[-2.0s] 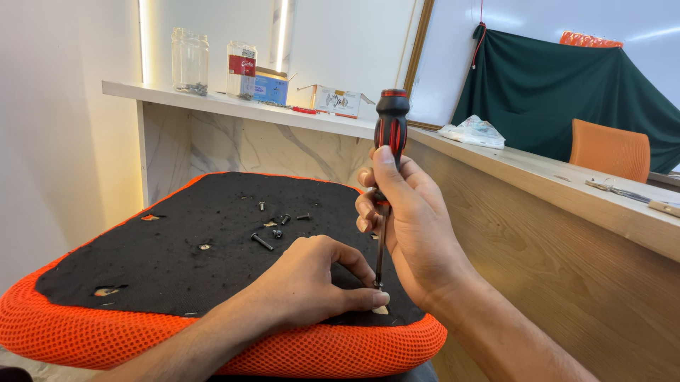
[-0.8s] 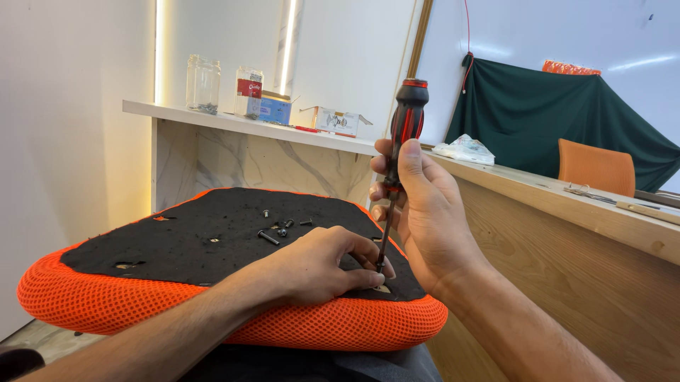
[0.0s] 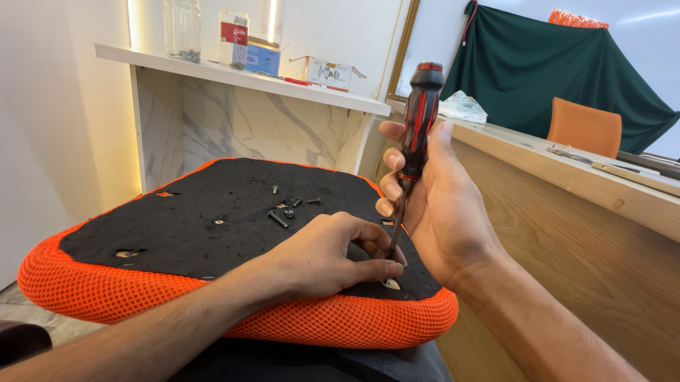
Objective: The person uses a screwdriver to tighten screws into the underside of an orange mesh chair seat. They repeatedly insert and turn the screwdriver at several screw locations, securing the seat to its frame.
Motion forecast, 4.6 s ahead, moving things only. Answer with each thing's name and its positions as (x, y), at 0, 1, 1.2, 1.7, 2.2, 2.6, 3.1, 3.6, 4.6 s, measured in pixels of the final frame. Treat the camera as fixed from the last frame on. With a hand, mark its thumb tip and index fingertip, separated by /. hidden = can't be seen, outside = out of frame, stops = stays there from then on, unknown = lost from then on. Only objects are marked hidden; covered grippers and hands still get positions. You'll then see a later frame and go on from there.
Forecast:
right hand: (448, 114)/(384, 129) (434, 122)/(386, 132) (420, 119)/(386, 133) (445, 109)/(388, 129) (443, 116)/(388, 130) (434, 122)/(384, 131) (437, 132)/(393, 141) (410, 117)/(390, 148) (444, 119)/(387, 135)

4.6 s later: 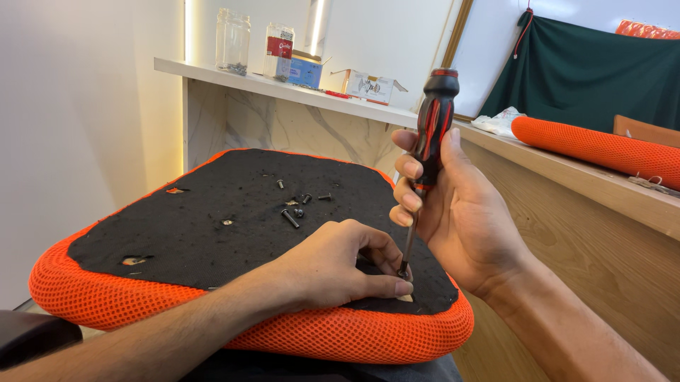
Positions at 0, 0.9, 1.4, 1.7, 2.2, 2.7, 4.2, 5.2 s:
left hand: (405, 293)/(397, 281) (406, 292)/(394, 285) (405, 290)/(398, 282) (408, 289)/(397, 284) (408, 286)/(410, 279) (413, 287)/(416, 276) (419, 284)/(405, 281) (419, 281)/(400, 285)
right hand: (458, 127)/(398, 143) (452, 132)/(391, 148) (437, 143)/(393, 150) (458, 127)/(385, 137) (440, 141)/(399, 146) (446, 133)/(391, 138) (434, 138)/(404, 152) (451, 128)/(395, 145)

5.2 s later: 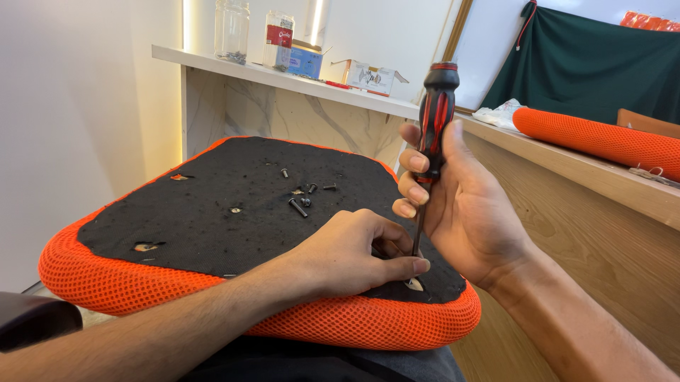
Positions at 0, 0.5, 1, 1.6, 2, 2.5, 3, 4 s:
left hand: (424, 271)/(404, 275) (424, 270)/(406, 274) (424, 286)/(413, 276) (395, 272)/(414, 262) (394, 262)/(392, 227) (390, 258)/(364, 231) (391, 261)/(362, 236) (393, 260)/(362, 236)
right hand: (460, 116)/(402, 133) (467, 119)/(403, 131) (461, 127)/(410, 137) (463, 118)/(421, 133) (466, 118)/(423, 133) (467, 118)/(416, 132) (466, 122)/(402, 131) (449, 135)/(418, 144)

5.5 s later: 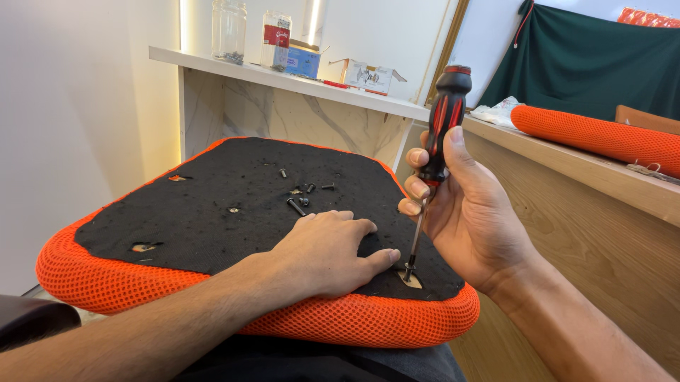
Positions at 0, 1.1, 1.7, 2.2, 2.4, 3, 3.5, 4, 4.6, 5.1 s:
right hand: (464, 131)/(429, 149) (483, 123)/(410, 137) (460, 138)/(418, 146) (457, 132)/(426, 142) (467, 130)/(412, 137) (461, 135)/(421, 147) (460, 132)/(425, 146) (459, 133)/(428, 150) (478, 132)/(416, 144) (460, 136)/(411, 144)

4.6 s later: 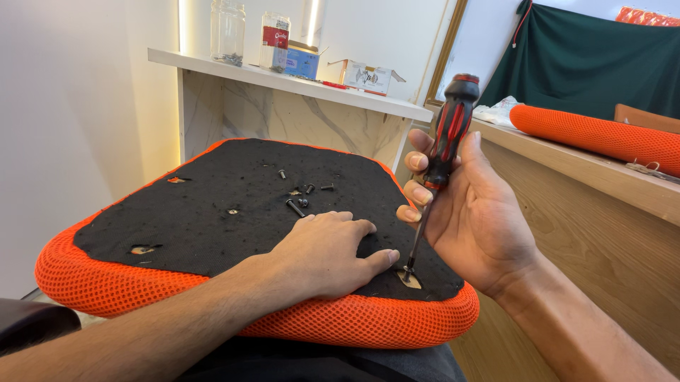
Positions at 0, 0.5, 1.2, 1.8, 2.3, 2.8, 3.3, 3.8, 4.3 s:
right hand: (477, 131)/(415, 143) (459, 135)/(411, 143) (464, 136)/(410, 146) (454, 140)/(407, 146) (463, 138)/(412, 148) (464, 137)/(416, 148) (461, 139)/(413, 149) (462, 139)/(425, 152) (469, 149)/(411, 142)

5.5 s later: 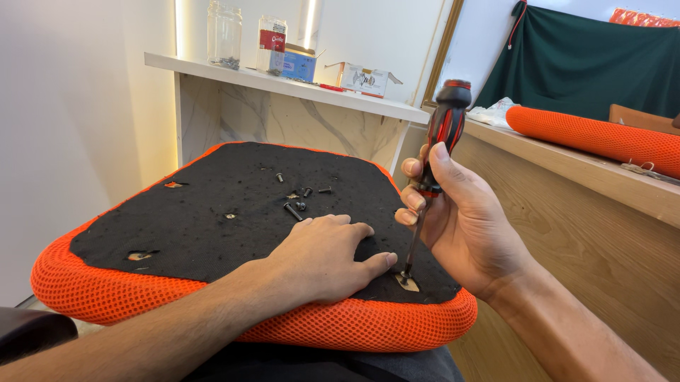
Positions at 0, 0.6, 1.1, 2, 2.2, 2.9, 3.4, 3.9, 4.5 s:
right hand: (445, 142)/(420, 157) (455, 141)/(403, 157) (463, 145)/(406, 156) (452, 143)/(430, 162) (468, 142)/(409, 157) (446, 145)/(399, 159) (444, 150)/(403, 164) (442, 148)/(406, 163) (437, 144)/(417, 171)

